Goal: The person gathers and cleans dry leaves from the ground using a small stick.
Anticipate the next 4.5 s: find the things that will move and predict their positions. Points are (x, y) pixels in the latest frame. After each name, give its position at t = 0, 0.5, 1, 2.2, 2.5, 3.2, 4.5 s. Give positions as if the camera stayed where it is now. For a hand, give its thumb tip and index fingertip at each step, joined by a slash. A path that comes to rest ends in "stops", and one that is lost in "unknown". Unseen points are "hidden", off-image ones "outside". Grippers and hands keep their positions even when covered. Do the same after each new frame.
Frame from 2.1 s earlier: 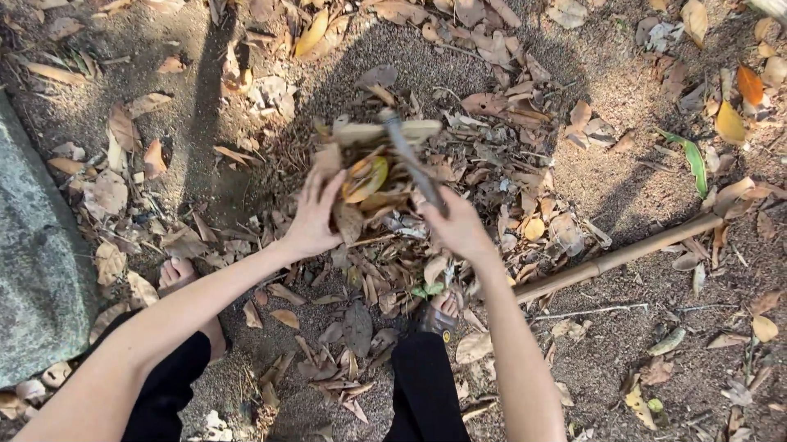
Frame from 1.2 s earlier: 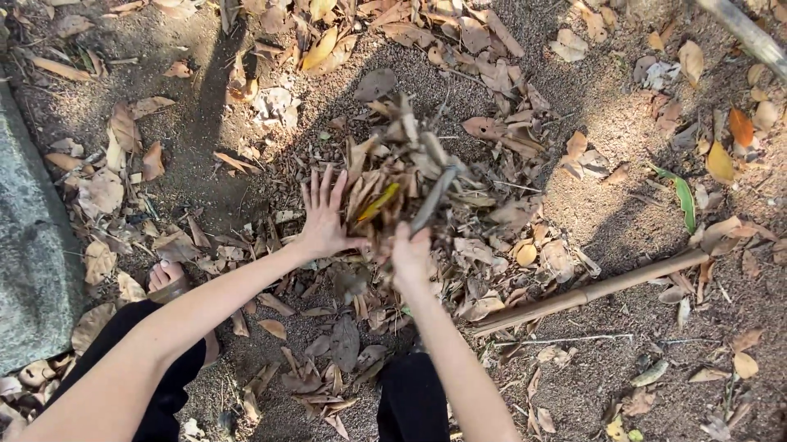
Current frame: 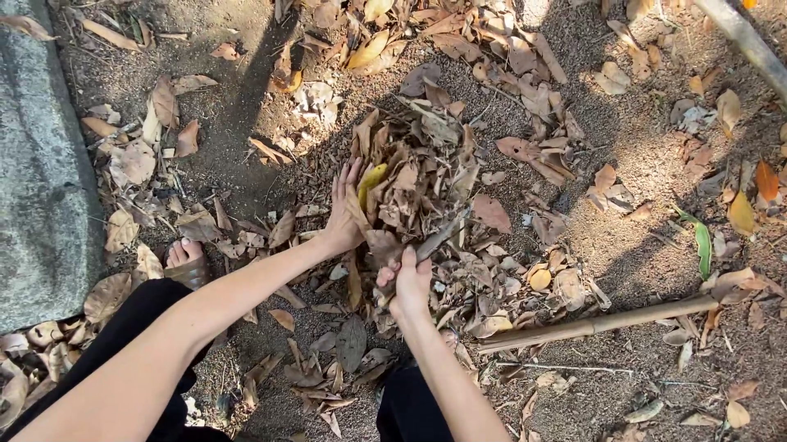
small wooden hand rake: (448, 231) (414, 195) (508, 180) (396, 116) (378, 50) (524, 193) (456, 215)
pile of dry leaves: (408, 184) (364, 158) (360, 149) (356, 69) (312, 37) (341, 90) (341, 90)
left hand: (372, 200)/(369, 170) (338, 191)/(325, 159) (302, 145)/(288, 120) (333, 89)/(299, 71) outside/(281, 13) (358, 238)/(321, 162) (355, 262)/(397, 257)
right hand: (408, 248)/(409, 258) (370, 252)/(376, 252) (477, 203)/(473, 212) (360, 167)/(367, 159) (354, 125)/(368, 115) (486, 206)/(490, 205) (429, 206)/(408, 204)

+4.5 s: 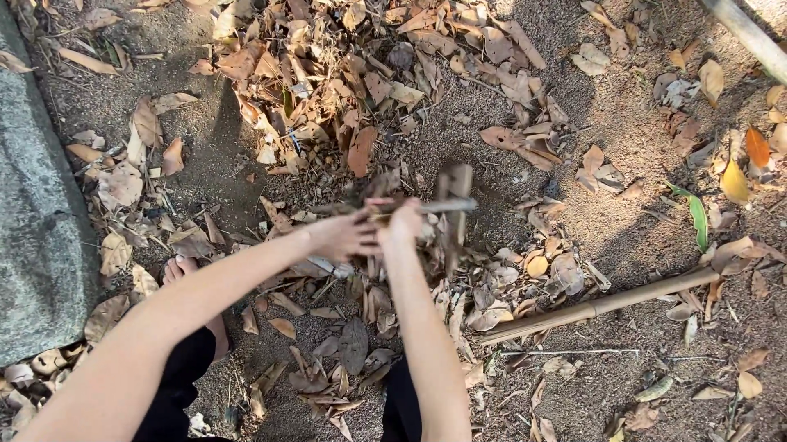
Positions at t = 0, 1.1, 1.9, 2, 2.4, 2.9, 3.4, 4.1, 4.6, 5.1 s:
small wooden hand rake: (443, 206) (396, 185) (401, 168) (373, 144) (423, 109) (408, 139) (396, 107) (373, 110) (383, 168) (390, 134)
pile of dry leaves: (314, 92) (378, 139) (362, 116) (349, 96) (295, 54) (295, 68) (263, 65) (277, 66) (263, 71) (263, 71)
left hand: (348, 261)/(389, 252) (373, 258)/(398, 254) (336, 185)/(353, 168) (319, 174)/(344, 158) (296, 164)/(309, 119) (280, 185)/(317, 151) (306, 186)/(328, 159) (259, 179)/(262, 164) (244, 183)/(294, 155) (308, 181)/(346, 165)
right hand: (416, 199)/(394, 199) (376, 179)/(354, 173) (369, 164)/(346, 166) (341, 149)/(315, 155) (400, 145)/(387, 162) (369, 162)/(364, 167) (368, 157)/(369, 164) (358, 169)/(358, 172) (316, 198)/(327, 198) (370, 192)/(370, 196)

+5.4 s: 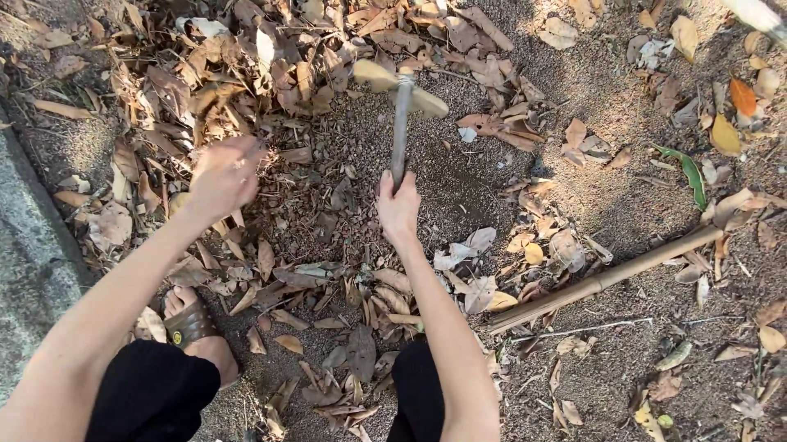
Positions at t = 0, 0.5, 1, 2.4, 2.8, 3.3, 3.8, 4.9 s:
small wooden hand rake: (402, 117) (258, 63) (333, 140) (456, 140) (408, 206) (316, 146) (133, 96) (191, 105)
pile of dry leaves: (221, 98) (217, 107) (276, 143) (346, 188) (353, 190) (302, 181) stops
left hand: (249, 171)/(264, 146) (246, 176)/(197, 146) (313, 217)/(272, 166) (267, 163)/(246, 142) (344, 252)/(302, 194) (333, 232)/(338, 220) (166, 132)/(177, 125) (225, 145)/(212, 133)
right hand: (384, 176)/(388, 183) (268, 117)/(275, 110) (374, 190)/(370, 186) (459, 183)/(457, 191) (387, 232)/(385, 235) (326, 248)/(355, 207) (334, 249)/(324, 237) (373, 220)/(363, 215)

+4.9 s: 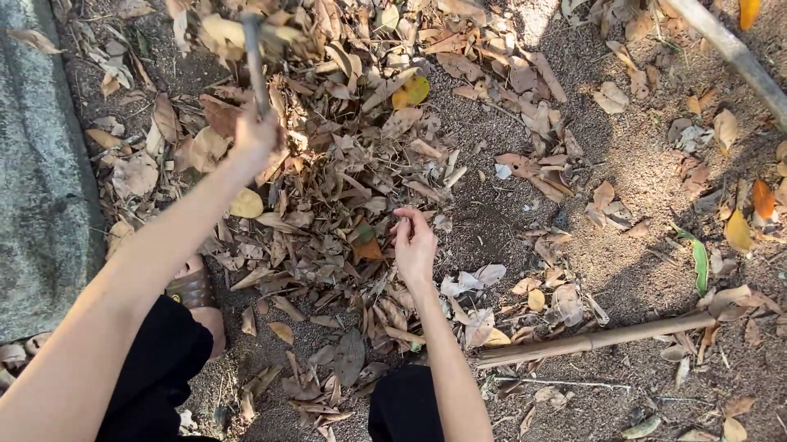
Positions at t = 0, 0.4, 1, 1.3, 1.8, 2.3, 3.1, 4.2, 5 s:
small wooden hand rake: (256, 68) (332, 149) (324, 109) (347, 157) (380, 141) (516, 141) (426, 151) (448, 144) (365, 118)
pile of dry leaves: (338, 160) (374, 161) (376, 159) (375, 178) (356, 176) (356, 176) (364, 158) (361, 177) (322, 120)
left hand: (278, 114)/(267, 99) (331, 221)/(334, 209) (331, 158)/(331, 152) (345, 225)/(350, 220) (353, 250)/(356, 231) (255, 125)/(201, 106) (331, 166)/(333, 123) (321, 156)/(313, 166) (306, 167)/(262, 124)
right hand: (405, 221)/(395, 214) (407, 222)/(399, 213) (431, 212)/(458, 226) (421, 197)/(425, 202) (372, 212)/(384, 197) (487, 173)/(480, 177) (401, 235)/(416, 208) (443, 202)/(445, 188) (366, 171)/(374, 140)

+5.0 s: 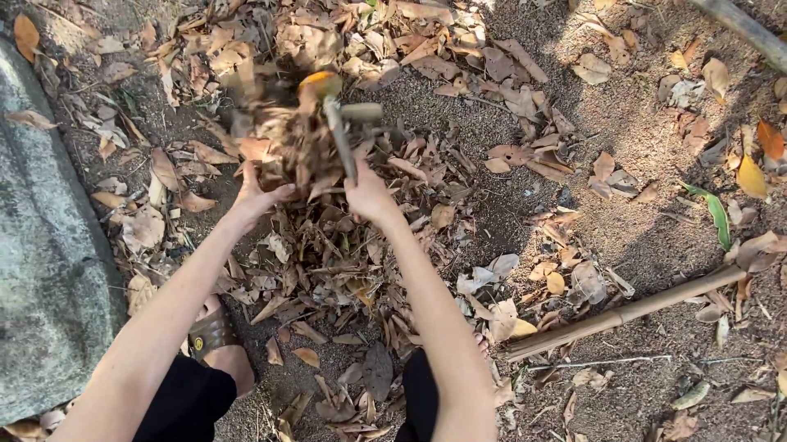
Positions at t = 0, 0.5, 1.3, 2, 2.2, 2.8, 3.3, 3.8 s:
small wooden hand rake: (339, 133) (455, 129) (399, 197) (493, 167) (471, 153) (405, 168) (457, 217) (444, 165)
pile of dry leaves: (301, 141) (368, 203) (349, 181) (358, 188) (358, 188) (366, 198) (366, 206) (363, 130)
left hand: (294, 189)/(247, 155) (314, 244)/(315, 183) (296, 191)/(310, 200) (269, 178)/(238, 140) (284, 157)/(255, 154) (348, 227)/(345, 184) (343, 313)/(378, 291) (356, 209)/(360, 157)
right hand: (349, 183)/(353, 152) (461, 177)/(459, 161) (373, 231)/(374, 232) (462, 194)/(461, 197) (442, 171)/(440, 174) (408, 228)/(419, 209) (431, 229)/(426, 230) (414, 216)/(410, 213)

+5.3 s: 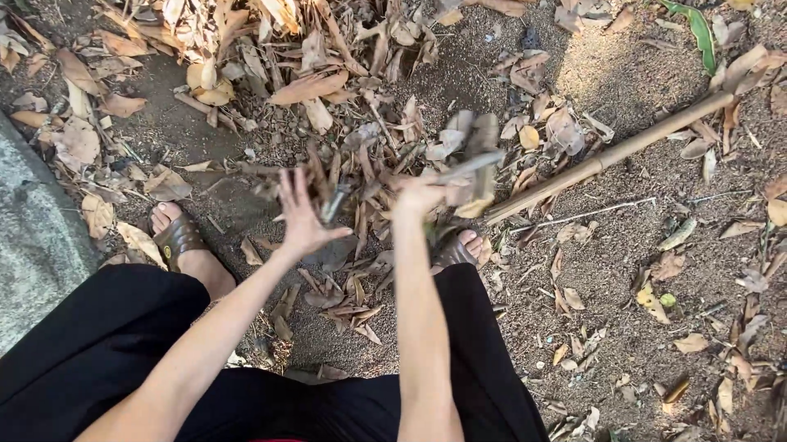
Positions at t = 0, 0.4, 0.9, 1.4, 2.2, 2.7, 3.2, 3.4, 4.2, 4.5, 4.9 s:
small wooden hand rake: (471, 167) (346, 82) (462, 151) (344, 106) (346, 131) (429, 113) (435, 108) (445, 91) (343, 57) (434, 92) (347, 90)
pile of dry leaves: (326, 86) (319, 61) (303, 48) (297, 70) (292, 75) (262, 36) (262, 36) (262, 36) (265, 25) (287, 36) (256, 29)
left hand: (351, 223)/(287, 166) (313, 111)/(273, 55) (369, 273)/(408, 244) (293, 109)/(310, 96) (308, 133)/(299, 114) (374, 215)/(386, 197) (314, 120)/(315, 104) (245, 70)/(167, 13) (252, 100)/(241, 63) (170, 80)/(169, 89) (231, 69)/(225, 72)
right hand: (432, 173)/(429, 173) (322, 127)/(316, 122) (430, 157)/(424, 159) (333, 137)/(315, 136) (322, 146)/(311, 145) (410, 125)/(395, 121) (416, 119)/(403, 116) (430, 110)/(414, 107) (311, 150)/(318, 132) (398, 129)/(399, 121) (323, 145)/(324, 137)

